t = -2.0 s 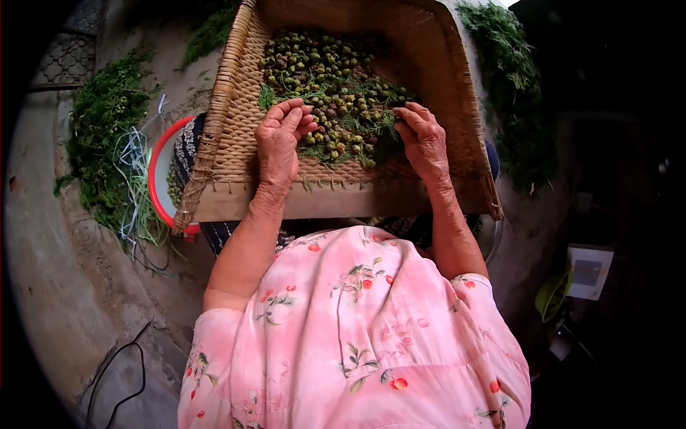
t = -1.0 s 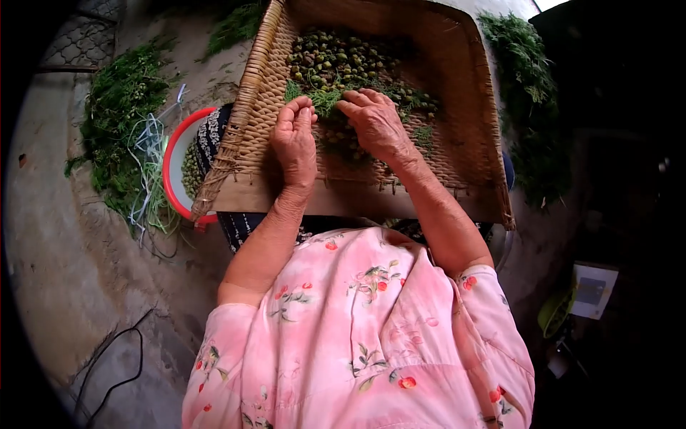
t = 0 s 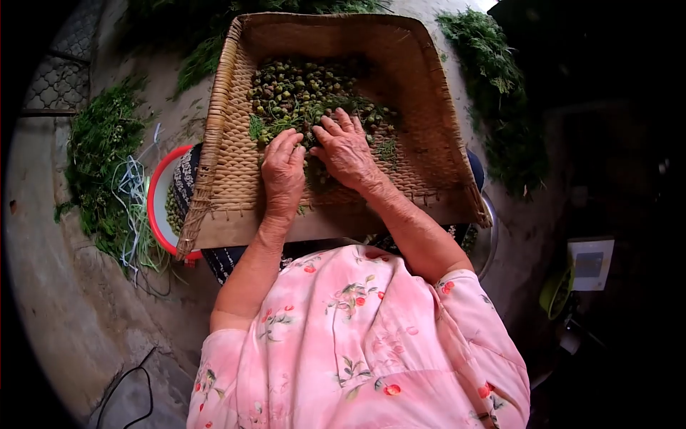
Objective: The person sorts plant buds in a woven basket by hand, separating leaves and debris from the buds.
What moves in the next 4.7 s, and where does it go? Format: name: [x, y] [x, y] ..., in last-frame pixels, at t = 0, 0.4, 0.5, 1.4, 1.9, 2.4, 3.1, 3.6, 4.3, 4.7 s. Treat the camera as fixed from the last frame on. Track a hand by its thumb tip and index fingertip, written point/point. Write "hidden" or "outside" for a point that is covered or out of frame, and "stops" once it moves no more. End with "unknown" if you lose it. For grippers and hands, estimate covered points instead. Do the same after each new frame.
handful of green-brown plant buds: hidden hidden hidden [405, 97] hidden hidden hidden hidden [383, 100] hidden
right hand: [316, 149]/[318, 128] [390, 110]/[385, 106] [396, 113]/[392, 108] [414, 92]/[406, 88] [379, 94]/[379, 93] [361, 95]/[361, 98] [357, 96]/[358, 89] [366, 94]/[367, 85] [386, 83]/[381, 81] [351, 109]/[359, 102]

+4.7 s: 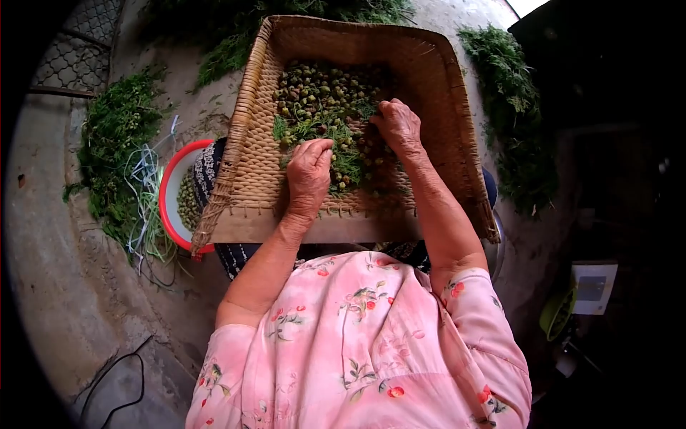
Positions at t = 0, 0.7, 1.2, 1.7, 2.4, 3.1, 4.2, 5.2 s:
handful of green-brown plant buds: hidden hidden [418, 116] [425, 130] [434, 151] [425, 154] [440, 159] [427, 161]
right hand: [373, 118]/[382, 112] [390, 113]/[391, 107] [426, 101]/[418, 99] [391, 128]/[390, 118] [455, 134]/[440, 141] [447, 138]/[426, 137] [459, 140]/[444, 144] [449, 139]/[427, 140]

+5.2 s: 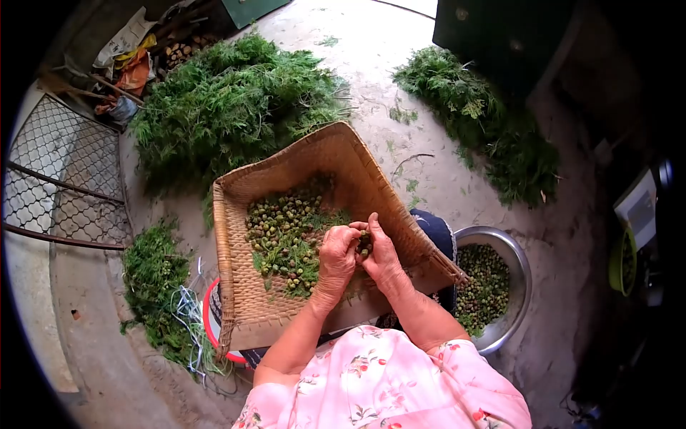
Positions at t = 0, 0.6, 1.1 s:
left hand: [355, 241]/[358, 233] [351, 246]/[352, 236] [341, 259]/[337, 253]

